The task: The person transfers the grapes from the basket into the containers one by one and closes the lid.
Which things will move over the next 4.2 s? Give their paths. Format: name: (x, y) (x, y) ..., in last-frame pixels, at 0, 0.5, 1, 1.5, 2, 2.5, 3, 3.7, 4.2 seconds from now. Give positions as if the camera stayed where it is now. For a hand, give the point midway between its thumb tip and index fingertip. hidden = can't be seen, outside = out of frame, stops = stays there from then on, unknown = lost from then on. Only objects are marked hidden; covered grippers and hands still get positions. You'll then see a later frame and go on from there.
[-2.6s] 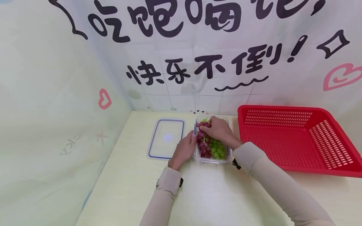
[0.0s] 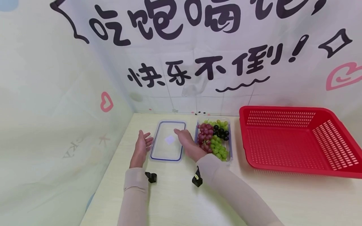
clear plastic lid with blue rim: (169, 141) (169, 141) (168, 141) (167, 142) (167, 142) (166, 137) (169, 132) (181, 126) (187, 123)
left hand: (141, 131) (141, 132) (141, 132) (140, 132) (142, 132) (142, 130) (145, 126) (156, 119) (162, 116)
right hand: (174, 130) (177, 131) (176, 133) (176, 134) (176, 134) (176, 130) (179, 125) (193, 118) (201, 116)

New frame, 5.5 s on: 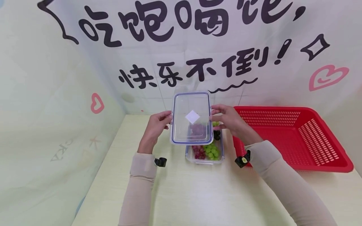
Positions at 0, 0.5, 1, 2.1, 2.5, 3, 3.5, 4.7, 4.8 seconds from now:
clear plastic lid with blue rim: (192, 117) (193, 110) (195, 106) (200, 107) (202, 111) (203, 116) (204, 121) (206, 133) (205, 133)
left hand: (167, 114) (168, 108) (170, 106) (176, 112) (179, 113) (182, 115) (183, 119) (183, 133) (183, 133)
right hand: (205, 112) (207, 106) (210, 104) (215, 110) (217, 114) (219, 116) (219, 122) (212, 126) (212, 126)

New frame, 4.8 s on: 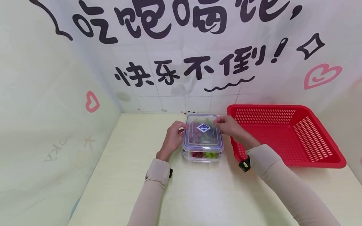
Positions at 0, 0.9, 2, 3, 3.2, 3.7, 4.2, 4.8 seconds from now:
left hand: (181, 131) (183, 124) (182, 126) (183, 127) (183, 127) (183, 128) (184, 129) (180, 129)
right hand: (209, 125) (206, 129) (211, 127) (212, 128) (212, 128) (212, 129) (215, 130) (216, 132)

